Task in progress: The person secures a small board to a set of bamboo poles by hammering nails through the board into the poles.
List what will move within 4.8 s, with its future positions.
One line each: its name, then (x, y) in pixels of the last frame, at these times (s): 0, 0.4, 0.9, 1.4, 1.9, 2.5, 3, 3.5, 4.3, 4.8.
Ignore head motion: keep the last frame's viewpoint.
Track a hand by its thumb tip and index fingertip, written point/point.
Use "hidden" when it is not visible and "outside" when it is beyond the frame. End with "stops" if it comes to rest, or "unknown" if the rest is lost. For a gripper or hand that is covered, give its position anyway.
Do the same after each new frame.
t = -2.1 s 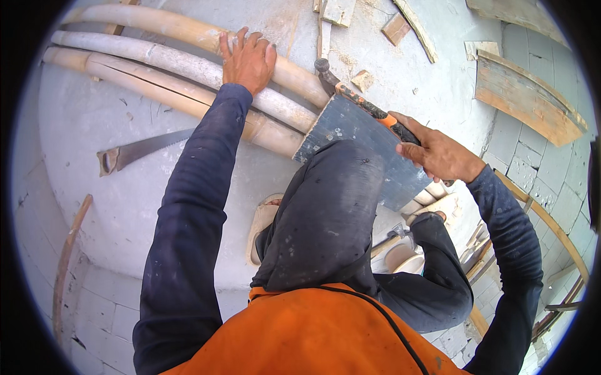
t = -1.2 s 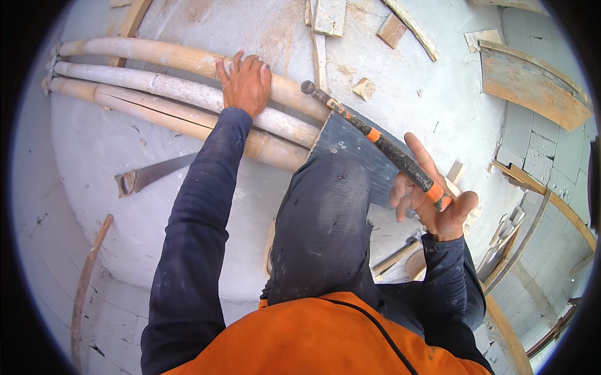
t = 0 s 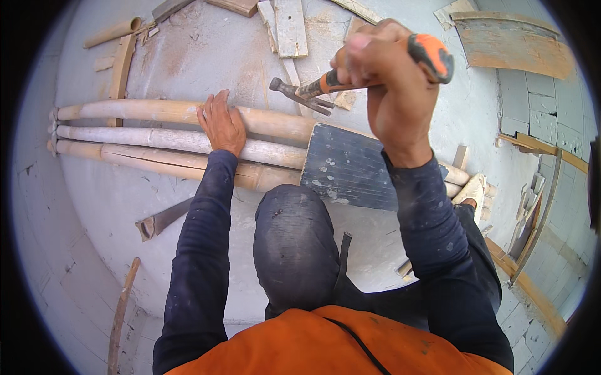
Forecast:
orange and black claw hammer: (336, 80) (553, 211) (441, 239) (405, 244) (405, 244) (405, 244) (406, 241) (413, 286) (452, 198) (457, 209)
yellowish bamboo pole: (277, 124) (277, 124) (277, 124) (277, 124) (412, 147) (432, 158) (455, 180) stops
left hand: (234, 110)/(227, 92) (261, 113)/(253, 100) (389, 151)/(379, 129) (412, 162)/(391, 140) (412, 163)/(395, 150) (417, 164)/(399, 154) (419, 159)/(401, 150) (418, 154)/(398, 148) (414, 162)/(395, 151) (419, 159)/(400, 149)

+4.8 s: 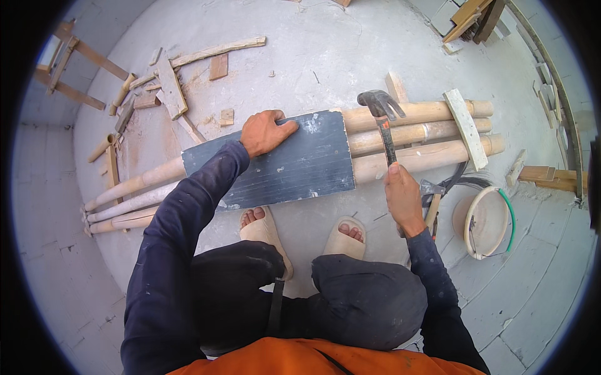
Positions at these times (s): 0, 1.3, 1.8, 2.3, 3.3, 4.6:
orange and black claw hammer: (389, 150) (401, 224) (407, 221) (413, 216) stops
small white board: (466, 129) (466, 129) (466, 129) (466, 129) (456, 110) (460, 110)
yellowish bamboo pole: (360, 119) (360, 119) (348, 114) (347, 100) (384, 96) (376, 98)
white-stained bamboo pole: (364, 142) (364, 142) (364, 142) (364, 142) (364, 142) (398, 129)
thick pinkish bamboo pole: (369, 169) (369, 169) (377, 169) (375, 159) (384, 159) (391, 156)
left hand: (293, 126)/(280, 130) (289, 130)/(274, 130) (320, 118)/(308, 121) (315, 116)/(305, 120) (370, 115)/(362, 92) (400, 141)/(415, 118)
right hand: (393, 164)/(389, 184) (396, 242)/(401, 250) (404, 157)/(396, 167) (396, 146)/(394, 172) (449, 140)/(468, 129) (452, 141)/(468, 133)

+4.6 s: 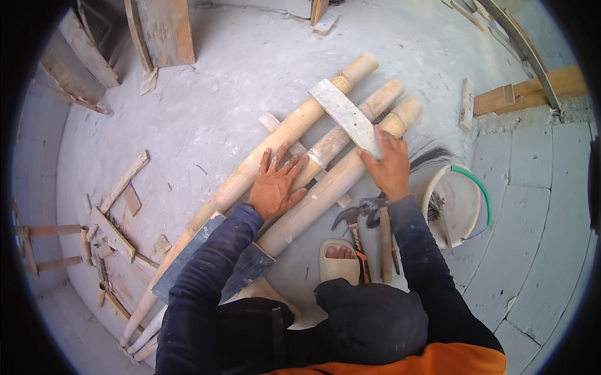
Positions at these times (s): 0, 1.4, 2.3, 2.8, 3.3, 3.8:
wooden-handled hatchet: (385, 234) (385, 234) (385, 234) (385, 234) (385, 234) (393, 220)
small white board: (348, 118) (377, 103) (364, 108) stops
yellowish bamboo pole: (249, 171) (249, 171) (227, 182) (249, 176) (307, 162) (307, 162)
white-stained bamboo pole: (293, 183) (298, 184) (278, 197) stops
left hand: (304, 190)/(306, 155) (300, 193)/(306, 157) (247, 187)/(234, 178) (242, 199)/(226, 190) (257, 186)/(251, 163) (306, 174)/(306, 153)
right hand: (362, 152)/(379, 128) (392, 127)/(414, 107) (377, 142)/(373, 143) (349, 157)/(356, 157) (358, 233)/(375, 216) (387, 230)/(399, 222)

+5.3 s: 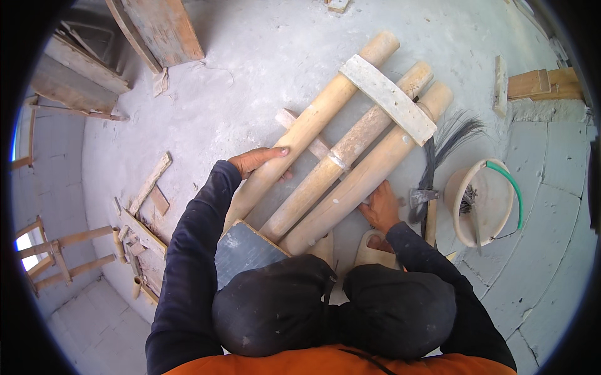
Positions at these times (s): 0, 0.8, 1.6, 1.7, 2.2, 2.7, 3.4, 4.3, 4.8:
orange and black claw hammer: (396, 242) (396, 242) (396, 242) (396, 242) (396, 242) (396, 242) (396, 242) (414, 230) (402, 212)
small white board: (388, 99) (388, 99) (388, 99) (388, 99) (389, 100) (388, 104) (405, 94) (391, 92) (391, 92)
yellowish bamboo pole: (263, 178) (285, 153) (258, 167) stops
white-stained bamboo pole: (300, 201) (300, 201) (304, 188) (305, 187) (309, 181) stops
pinkish wooden batten: (321, 148) (320, 154) (356, 111) (354, 109) (370, 120) stops
left hand: (288, 147)/(290, 168) (310, 178)/(296, 153) (318, 189)/(304, 189) (318, 187)/(306, 189) (327, 105)/(317, 83) (342, 86)/(332, 68) (359, 68)/(348, 51) (313, 104)/(310, 72) (292, 106)/(299, 82)
right hand: (359, 202)/(366, 185) (366, 197)/(369, 180) (385, 163)/(390, 149) (387, 159)/(393, 146) (417, 140)/(426, 132) (409, 136)/(416, 131) (426, 121)/(432, 121) (406, 230)/(414, 227) (394, 222)/(401, 208)

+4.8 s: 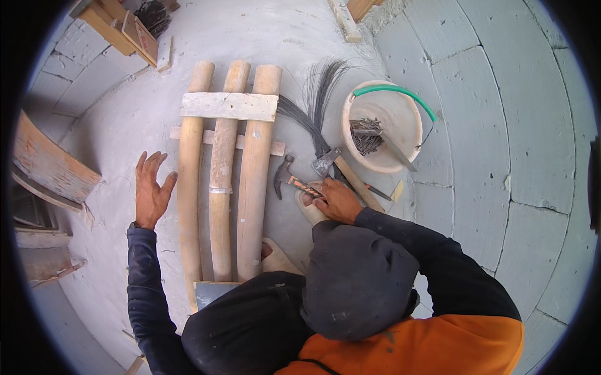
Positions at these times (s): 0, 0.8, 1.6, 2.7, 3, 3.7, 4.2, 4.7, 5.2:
orange and black claw hammer: (310, 191) (310, 194) (310, 194) (310, 194) (310, 194) (322, 183) (336, 119) (323, 103) (333, 98)
small metal nail: hidden (362, 129) (288, 220) (262, 205) (248, 152) (247, 102) (255, 105) stops
left hand: (170, 176)/(163, 155) (160, 222)/(151, 203) (207, 304)/(204, 299) (264, 212)/(257, 188) (248, 157)/(246, 148) (253, 101)/(253, 100) (259, 105)/(259, 101) (259, 111)/(260, 104) (261, 111)/(261, 104)
right hand: (317, 201)/(316, 185) (362, 133)/(359, 132) (290, 225)/(286, 214) (268, 204)/(271, 202) (294, 177)/(294, 171) (342, 204)/(342, 197) (356, 146)/(345, 143) (337, 135)/(335, 117) (336, 132)/(336, 114)

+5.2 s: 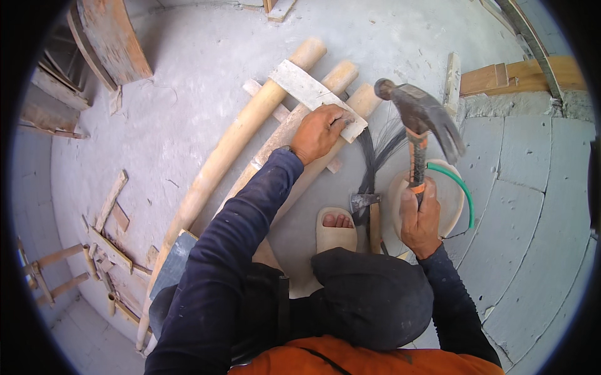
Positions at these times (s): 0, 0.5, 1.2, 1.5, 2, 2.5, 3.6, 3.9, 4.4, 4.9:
orange and black claw hammer: (418, 164) (449, 110) (440, 123) (447, 129) (433, 132) stops
wooden-handled hatchet: (375, 223) (375, 223) (375, 223) (375, 223) (372, 223) (368, 219) (379, 164) (495, 156) (515, 191) (512, 199)
left hand: (343, 123)/(346, 117) (326, 116)/(341, 96) (321, 125)/(342, 99) (330, 122)/(351, 96) (323, 117)/(345, 92) (323, 117)/(345, 92) (330, 120)/(350, 92) stops
right hand: (400, 192)/(407, 175) (455, 127)/(459, 129) (442, 134)/(449, 134) (452, 135)/(459, 130) (367, 247)/(381, 235) (365, 241)/(377, 231) (385, 199)/(398, 181) (415, 186)/(431, 169) (423, 187)/(436, 173) (410, 190)/(421, 178)

